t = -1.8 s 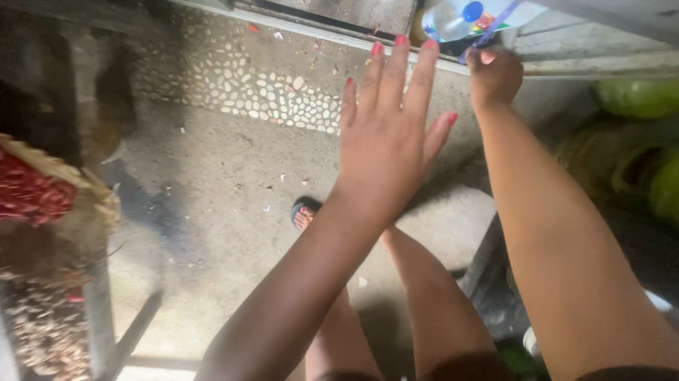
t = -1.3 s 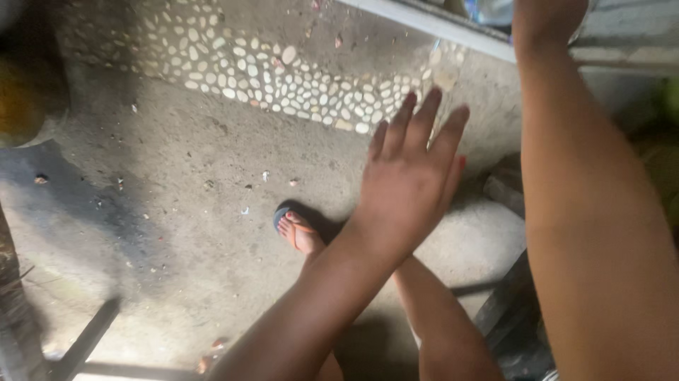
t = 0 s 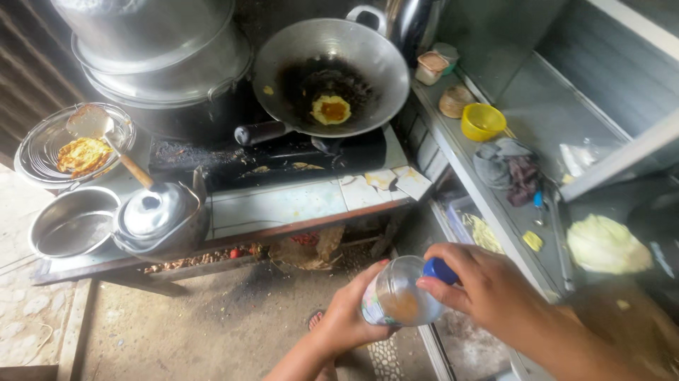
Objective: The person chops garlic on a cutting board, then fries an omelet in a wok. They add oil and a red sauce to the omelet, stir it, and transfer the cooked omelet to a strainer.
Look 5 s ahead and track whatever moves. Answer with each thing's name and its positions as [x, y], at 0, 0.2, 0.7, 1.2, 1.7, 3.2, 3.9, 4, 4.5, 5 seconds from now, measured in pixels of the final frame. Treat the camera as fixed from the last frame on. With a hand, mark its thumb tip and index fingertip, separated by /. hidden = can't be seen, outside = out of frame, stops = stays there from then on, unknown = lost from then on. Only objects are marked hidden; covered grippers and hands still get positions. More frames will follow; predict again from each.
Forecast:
plastic bottle of cooking oil: [398, 295] [354, 222] [325, 176] [335, 174] [337, 175] [371, 156] [430, 232] [458, 247] [533, 323] [543, 342]
blue bottle cap: [440, 271] [413, 221] [393, 125] [412, 122] [419, 129] [406, 110] [480, 238] [506, 260] [534, 354] [563, 367]
left hand: [397, 328]/[385, 263] [363, 284]/[366, 220] [328, 204]/[333, 184] [330, 187]/[329, 188] [330, 183]/[328, 186] [363, 189]/[364, 170] [402, 276]/[410, 252] [421, 288]/[434, 263] [470, 353]/[504, 315] [504, 310]/[518, 281]
right hand: [423, 286]/[429, 256] [412, 237]/[397, 211] [402, 137]/[391, 131] [421, 129]/[409, 125] [426, 137]/[416, 133] [409, 128]/[395, 114] [475, 259]/[467, 237] [492, 277]/[490, 255] [513, 358]/[521, 349] [554, 368]/[561, 362]

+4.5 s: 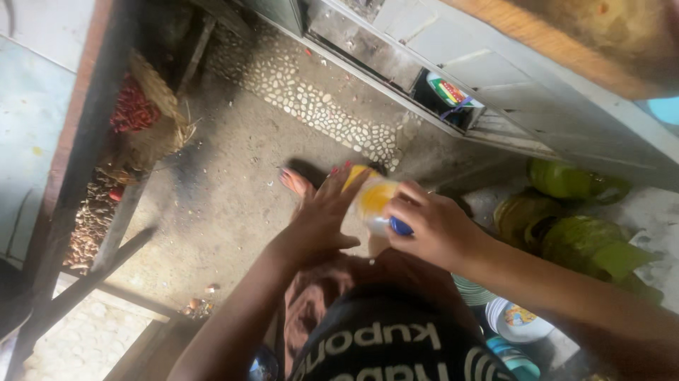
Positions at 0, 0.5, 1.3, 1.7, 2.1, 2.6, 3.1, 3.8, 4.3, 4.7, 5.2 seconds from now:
plastic bottle of cooking oil: [376, 201] [452, 90] [438, 102] [445, 244] hidden hidden hidden hidden hidden hidden hidden
blue bottle cap: [401, 224] [478, 98] [456, 102] [458, 241] hidden hidden hidden hidden hidden hidden hidden
left hand: [354, 245]/[363, 173] [379, 127]/[368, 83] [380, 169]/[352, 133] [340, 280]/[272, 265] outside outside outside outside outside outside outside
right hand: [390, 232]/[392, 214] [471, 104]/[475, 94] [433, 132]/[446, 104] [372, 256]/[364, 224] [209, 361]/[226, 346] outside outside outside outside outside outside

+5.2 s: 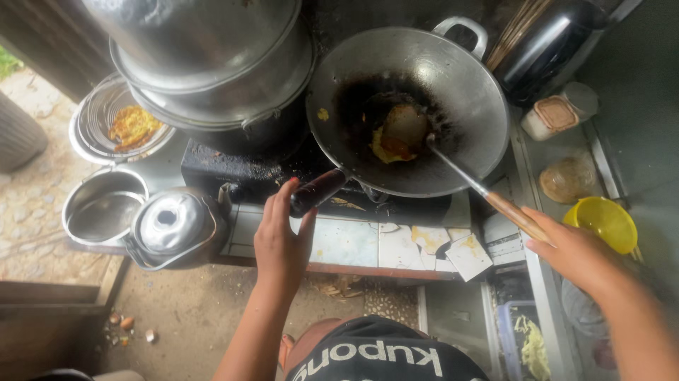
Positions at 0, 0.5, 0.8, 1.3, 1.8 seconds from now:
metal spatula with wooden handle: [463, 175] [502, 161] [508, 159] [473, 171] [488, 141]
left hand: [310, 212]/[291, 183] [314, 219]/[292, 193] [326, 217]/[303, 187] [383, 225]/[376, 190] [375, 220]/[356, 181]
right hand: [530, 247]/[531, 214] [584, 240]/[585, 202] [586, 241]/[588, 205] [543, 233]/[541, 202] [544, 208]/[548, 177]

